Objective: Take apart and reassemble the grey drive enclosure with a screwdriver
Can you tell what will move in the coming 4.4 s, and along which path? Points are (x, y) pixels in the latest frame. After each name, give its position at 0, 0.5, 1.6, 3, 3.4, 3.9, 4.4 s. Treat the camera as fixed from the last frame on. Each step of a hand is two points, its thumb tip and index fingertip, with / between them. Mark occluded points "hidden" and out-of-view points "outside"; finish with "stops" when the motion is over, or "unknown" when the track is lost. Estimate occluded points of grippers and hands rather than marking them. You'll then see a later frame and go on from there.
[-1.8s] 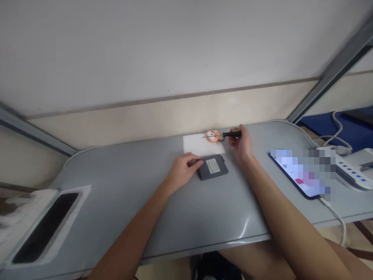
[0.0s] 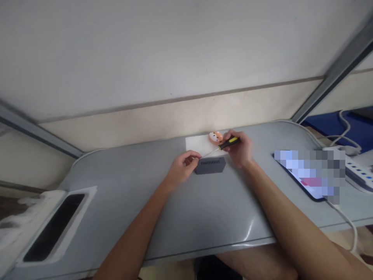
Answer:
black and yellow screwdriver: (225, 145) (215, 145) (234, 140) (230, 140) (219, 144) (230, 139) (251, 165)
grey drive enclosure cover: (210, 166) (210, 166) (203, 164) (202, 165) (204, 168) (212, 165) (217, 171)
left hand: (199, 159)/(201, 160) (188, 152)/(189, 158) (203, 165)/(206, 161) (203, 166)/(208, 158) (202, 178)/(202, 171) (210, 170)/(208, 159) (208, 166)/(208, 161)
right hand: (232, 133)/(230, 139) (224, 136)/(219, 141) (242, 127)/(241, 134) (236, 132)/(235, 136) (228, 133)/(221, 140) (244, 127)/(235, 135) (256, 144)/(254, 157)

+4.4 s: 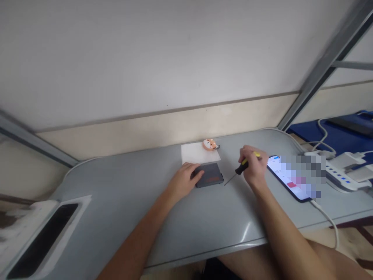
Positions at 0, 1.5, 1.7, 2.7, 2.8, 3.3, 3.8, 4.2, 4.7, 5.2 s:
black and yellow screwdriver: (240, 170) (235, 172) (234, 173) (218, 179) (218, 179) (219, 179) (221, 167) (224, 160) (226, 159) (231, 158)
left hand: (202, 172)/(202, 167) (197, 171)/(205, 172) (197, 172)/(205, 174) (192, 170)/(199, 171) (193, 171)/(200, 173) (197, 175)/(202, 176) (201, 176)/(201, 179) (191, 164)/(191, 170) (190, 156)/(190, 158) (196, 166)/(194, 164)
right hand: (243, 150)/(242, 162) (238, 158)/(238, 171) (237, 159)/(237, 171) (221, 163)/(219, 177) (222, 163)/(221, 177) (224, 164)/(221, 178) (233, 154)/(226, 163) (234, 151)/(227, 157) (239, 150)/(230, 154) (242, 149)/(235, 153)

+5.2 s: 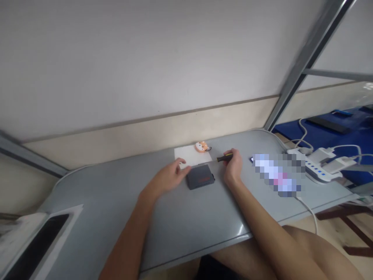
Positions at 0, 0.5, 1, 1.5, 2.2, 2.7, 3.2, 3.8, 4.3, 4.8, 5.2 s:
black and yellow screwdriver: (221, 159) (227, 157) (220, 164) (217, 165) (217, 165) (218, 168) (212, 173) (217, 161) (211, 160) (212, 160) (215, 159)
grey drive enclosure cover: (200, 177) (198, 183) (188, 187) stops
left hand: (189, 168)/(187, 167) (190, 180)/(196, 172) (187, 171)/(195, 173) (187, 170)/(195, 174) (186, 171)/(195, 174) (186, 172)/(195, 174) (186, 172)/(195, 174) (198, 174)/(199, 173) (182, 162)/(183, 162) (186, 166)/(186, 164) (180, 167)/(183, 164)
right hand: (232, 150)/(225, 154) (238, 149)/(232, 153) (228, 150)/(222, 159) (224, 152)/(220, 161) (225, 152)/(220, 161) (222, 154)/(219, 163) (213, 158)/(212, 170) (225, 150)/(221, 156) (221, 149)/(214, 155) (221, 149)/(215, 155) (224, 150)/(220, 154)

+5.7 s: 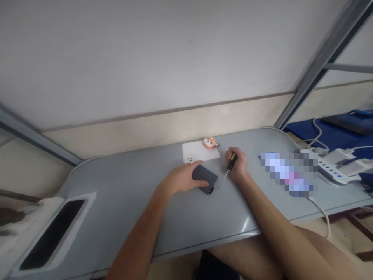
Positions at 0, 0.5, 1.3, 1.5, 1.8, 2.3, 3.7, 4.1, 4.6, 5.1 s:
black and yellow screwdriver: (230, 166) (232, 164) (240, 162) (239, 162) (243, 160) (222, 168) (240, 163) (238, 164) (224, 163) (221, 165)
grey drive enclosure cover: (205, 178) (205, 178) (209, 174) (210, 174) (212, 173) (217, 172) (232, 165) stops
green circuit board: hidden hidden hidden hidden hidden (203, 177) (210, 171) (208, 165) (209, 191) (213, 197)
left hand: (208, 185)/(203, 164) (198, 191)/(201, 173) (207, 188)/(203, 174) (207, 188)/(204, 174) (210, 189)/(206, 170) (209, 191)/(209, 164) (203, 172)/(205, 168) (200, 164)/(206, 164) (202, 185)/(200, 192) (205, 197)/(201, 195)
right hand: (231, 147)/(231, 159) (237, 148)/(234, 159) (251, 149)/(244, 156) (250, 149)/(243, 157) (257, 150)/(247, 157) (230, 153)/(226, 165) (250, 149)/(244, 159) (244, 149)/(241, 160) (231, 149)/(227, 159) (227, 150)/(223, 160)

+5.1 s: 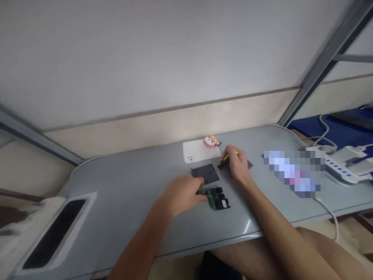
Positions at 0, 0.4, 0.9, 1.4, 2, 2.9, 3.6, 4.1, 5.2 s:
black and yellow screwdriver: (223, 164) (224, 162) (234, 153) (234, 154) (235, 152) (225, 146) (230, 142) (231, 143) (219, 152)
left hand: (206, 198)/(202, 195) (206, 180)/(204, 179) (202, 169)/(202, 174) (201, 159)/(199, 162) (207, 155)/(206, 155) (190, 166)/(195, 168) (191, 165)/(196, 167) (201, 176)/(206, 178) (188, 164)/(192, 165)
right hand: (228, 149)/(225, 159) (233, 145)/(227, 156) (247, 142)/(238, 148) (248, 145)/(239, 149) (249, 144)/(239, 149) (240, 141)/(230, 143) (241, 132)/(233, 137) (244, 134)/(235, 139) (230, 139)/(223, 146)

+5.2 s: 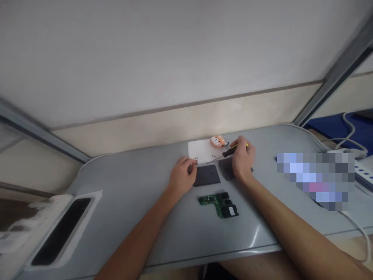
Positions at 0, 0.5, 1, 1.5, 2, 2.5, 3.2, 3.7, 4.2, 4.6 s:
black and yellow screwdriver: (227, 153) (231, 150) (238, 165) (250, 152) (263, 149) (244, 148) (228, 157) (226, 156) stops
left hand: (193, 165)/(198, 166) (192, 167)/(198, 165) (191, 165)/(196, 163) (195, 169)/(199, 167) (196, 166)/(197, 168) (195, 166)/(195, 168) (195, 167)/(192, 178) (196, 168)/(190, 183) stops
right hand: (240, 139)/(232, 147) (246, 138)/(236, 145) (232, 143)/(236, 159) (249, 131)/(255, 141) (264, 134)/(268, 141) (250, 124)/(251, 136) (231, 132)/(228, 149) (222, 137)/(223, 153) (222, 138)/(224, 152) (215, 142)/(222, 153)

